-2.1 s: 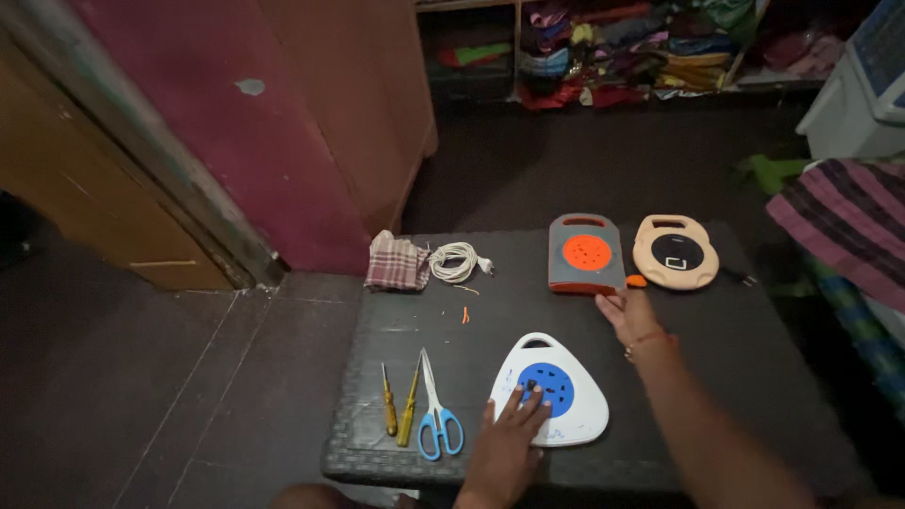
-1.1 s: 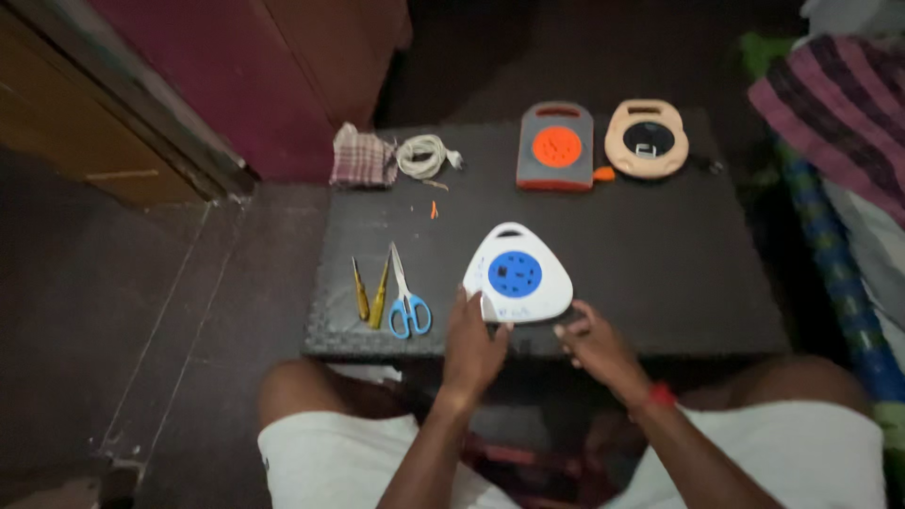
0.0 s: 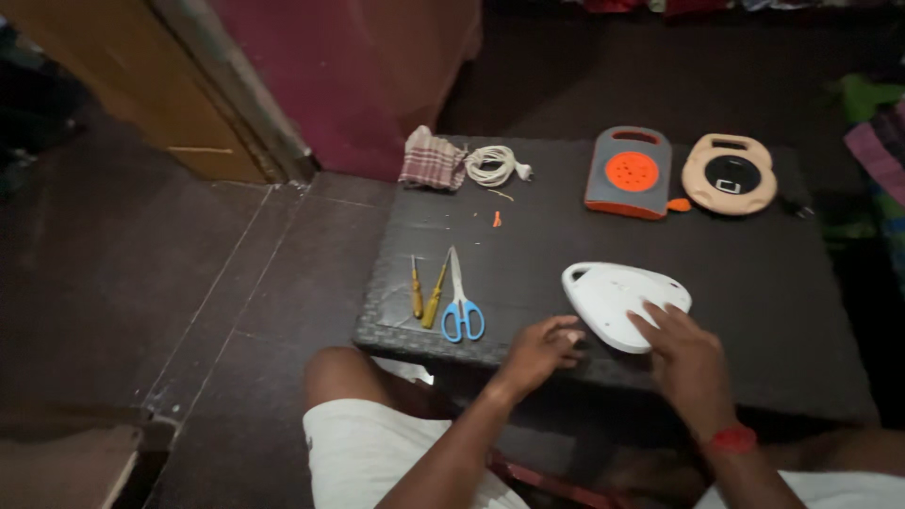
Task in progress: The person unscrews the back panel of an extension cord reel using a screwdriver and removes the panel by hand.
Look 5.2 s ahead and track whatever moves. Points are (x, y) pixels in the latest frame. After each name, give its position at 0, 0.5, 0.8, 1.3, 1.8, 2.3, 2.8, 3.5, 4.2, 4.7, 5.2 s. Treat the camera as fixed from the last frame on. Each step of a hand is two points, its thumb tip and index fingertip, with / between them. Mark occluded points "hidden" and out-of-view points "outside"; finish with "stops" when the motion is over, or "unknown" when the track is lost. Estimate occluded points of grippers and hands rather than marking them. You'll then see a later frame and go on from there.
white triangular extension cord reel with blue socket face: (625, 304) (643, 296) (643, 296) (643, 296) (645, 304) (643, 313) (629, 334) (635, 349) (639, 347) (634, 345) (633, 356)
larger yellow screwdriver: (437, 291) (440, 281) (439, 284) (550, 282) (655, 321) (646, 349) (679, 345) (621, 303) (608, 309) (589, 302) (591, 311)
left hand: (574, 335)/(579, 322) (442, 303)/(434, 288) (438, 304)/(415, 286) (527, 302)/(520, 297) (571, 328)/(569, 321) (563, 330)/(562, 317) (568, 322)/(553, 304) (577, 339)/(575, 335) (580, 342)/(576, 331) stops
right hand: (653, 349)/(631, 313) (596, 355)/(590, 328) (552, 382)/(537, 354) (578, 363)/(577, 311) (626, 334)/(638, 304) (622, 364)/(634, 349) (669, 328)/(656, 327) (617, 301)/(626, 276) (601, 311)/(611, 277) (593, 288)/(588, 257) (602, 296)/(587, 266)

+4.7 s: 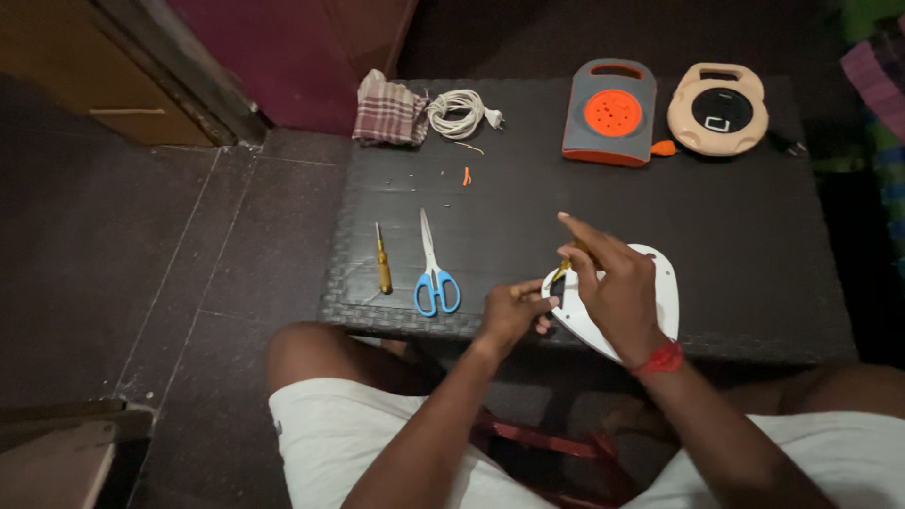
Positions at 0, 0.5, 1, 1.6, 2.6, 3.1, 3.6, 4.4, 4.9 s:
right hand: (570, 247)/(563, 213) (580, 255)/(564, 221) (555, 256)/(555, 232) (550, 259)/(554, 235) (567, 243)/(563, 209) (575, 245)/(560, 222) (571, 246)/(553, 229) (579, 239)/(574, 227) (574, 242)/(567, 218)

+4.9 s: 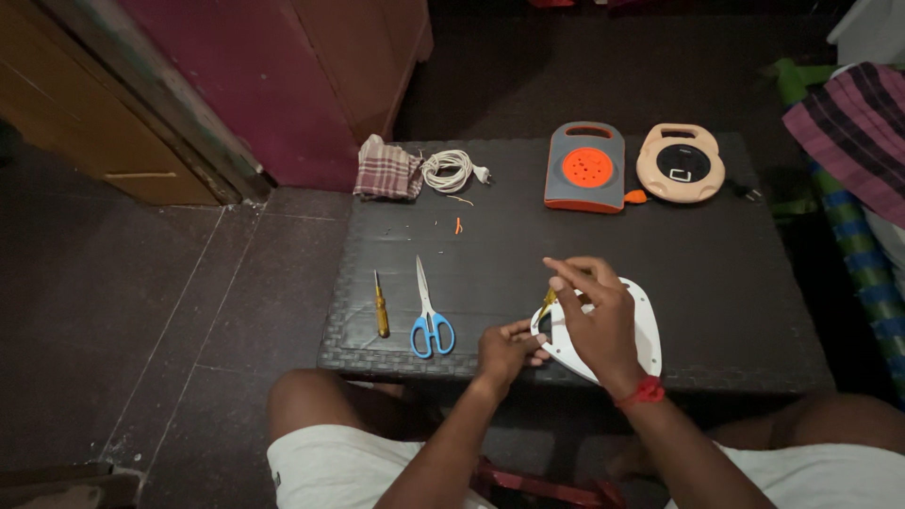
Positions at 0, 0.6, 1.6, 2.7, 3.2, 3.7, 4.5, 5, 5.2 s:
larger yellow screwdriver: (549, 298) (550, 295) (551, 298) (550, 299) (563, 295) (613, 313) (597, 301) (577, 301) (576, 303)
right hand: (553, 280)/(545, 260) (560, 278)/(546, 266) (560, 285)/(553, 267) (563, 291)/(548, 260) (578, 282)/(568, 263) (654, 288)/(652, 281) (627, 275)/(629, 262) (591, 288)/(594, 269) (590, 288)/(592, 270)

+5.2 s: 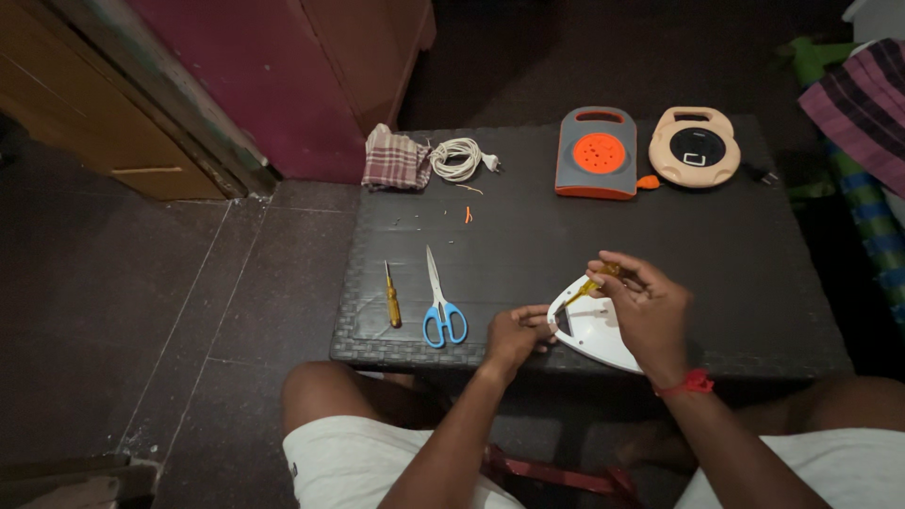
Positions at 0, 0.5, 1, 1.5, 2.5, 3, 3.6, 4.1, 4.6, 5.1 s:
larger yellow screwdriver: (585, 290) (583, 291) (576, 295) (573, 296) (576, 293) (574, 294) (566, 293) (566, 291) (567, 289) (629, 282)
left hand: (555, 325)/(553, 311) (554, 326)/(552, 311) (554, 326)/(552, 310) (552, 324)/(552, 312) (554, 326)/(552, 311) (556, 328)/(552, 311) (551, 328)/(552, 310) (549, 319)/(547, 311) (551, 319)/(550, 316) (548, 323)/(551, 331)
right hand: (599, 275)/(602, 256) (596, 276)/(599, 256) (586, 283)/(587, 262) (577, 287)/(579, 265) (579, 279)/(583, 257) (576, 282)/(582, 259) (577, 287)/(564, 262) (569, 287)/(560, 265) (568, 287)/(565, 263) (660, 255)/(652, 240)

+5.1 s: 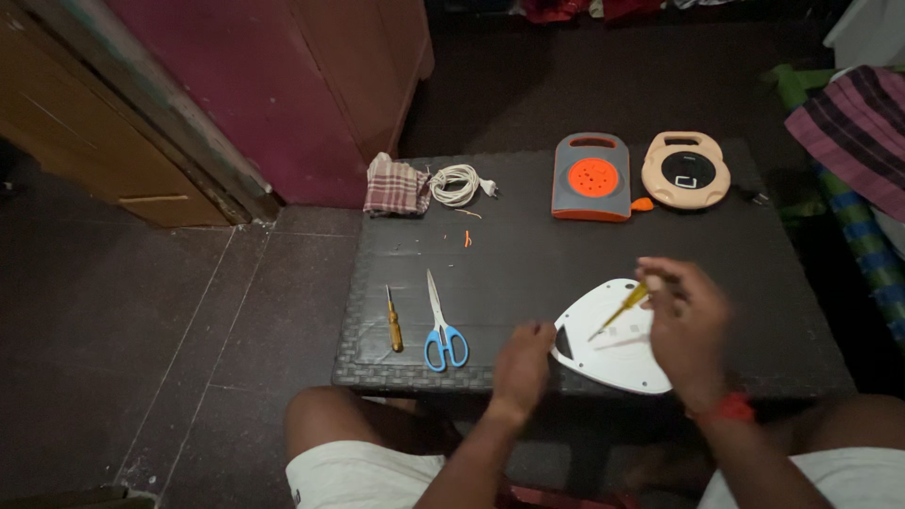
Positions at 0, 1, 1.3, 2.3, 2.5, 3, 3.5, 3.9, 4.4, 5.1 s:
white triangular extension cord reel with blue socket face: (618, 336) (611, 328) (596, 330) (592, 331) (592, 327) (592, 327) (592, 327) (592, 327) (592, 327) (582, 329)
larger yellow screwdriver: (625, 305) (669, 356) (656, 358) (613, 317) (628, 325) (590, 337) (592, 327) (597, 329) (598, 332) (710, 335)
left hand: (547, 347)/(551, 354) (548, 338)/(545, 329) (525, 336)/(530, 334) (528, 343)/(531, 342) (529, 342)/(527, 342) (534, 345)/(527, 345) (523, 341)/(522, 341) (477, 290)/(472, 297) (446, 263)/(446, 268) (580, 396)/(560, 354)
right hand: (654, 278)/(645, 264) (690, 332)/(676, 321) (671, 333)/(657, 320) (646, 316)/(632, 338) (631, 326)/(624, 335) (590, 354)/(586, 344) (593, 343)/(586, 335) (597, 351)/(591, 336) (605, 347)/(602, 339) (707, 337)/(696, 326)

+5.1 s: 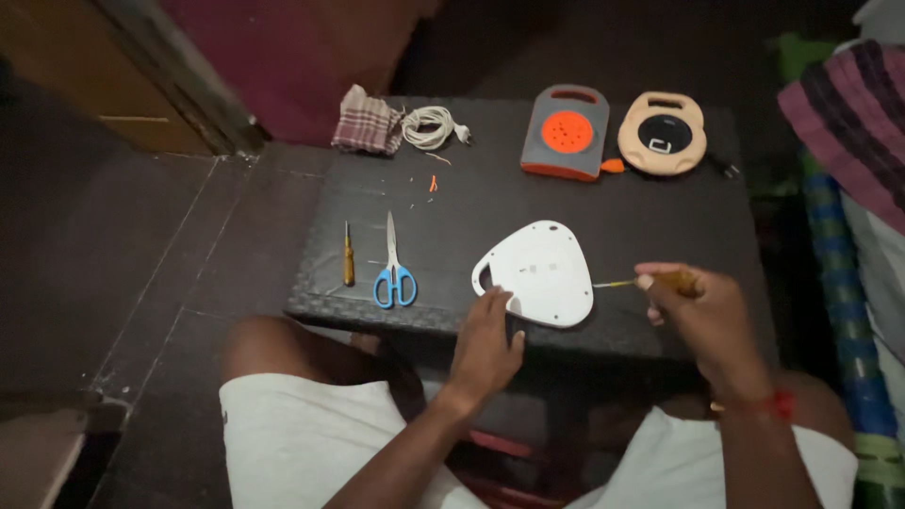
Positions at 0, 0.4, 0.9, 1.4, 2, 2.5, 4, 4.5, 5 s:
white triangular extension cord reel with blue socket face: (537, 274) (542, 274) (545, 270) (544, 271) (531, 273) (516, 279) stops
larger yellow screwdriver: (648, 281) (664, 305) (618, 291) (616, 291) (608, 287) (606, 281) (588, 265) (580, 276) (575, 279)
left hand: (521, 334)/(508, 293) (513, 299)/(481, 253) (494, 296)/(493, 275) (492, 297)/(491, 277) (489, 299)/(480, 271) (496, 276)/(486, 267) (480, 259)/(465, 269) stops
right hand: (643, 282)/(637, 273) (674, 259)/(654, 281) (589, 291)/(603, 292) (586, 289)/(603, 288) (573, 293)/(590, 287) (585, 292)/(593, 285) (582, 262)/(576, 248) (562, 276)/(575, 249) (574, 283)/(579, 255)

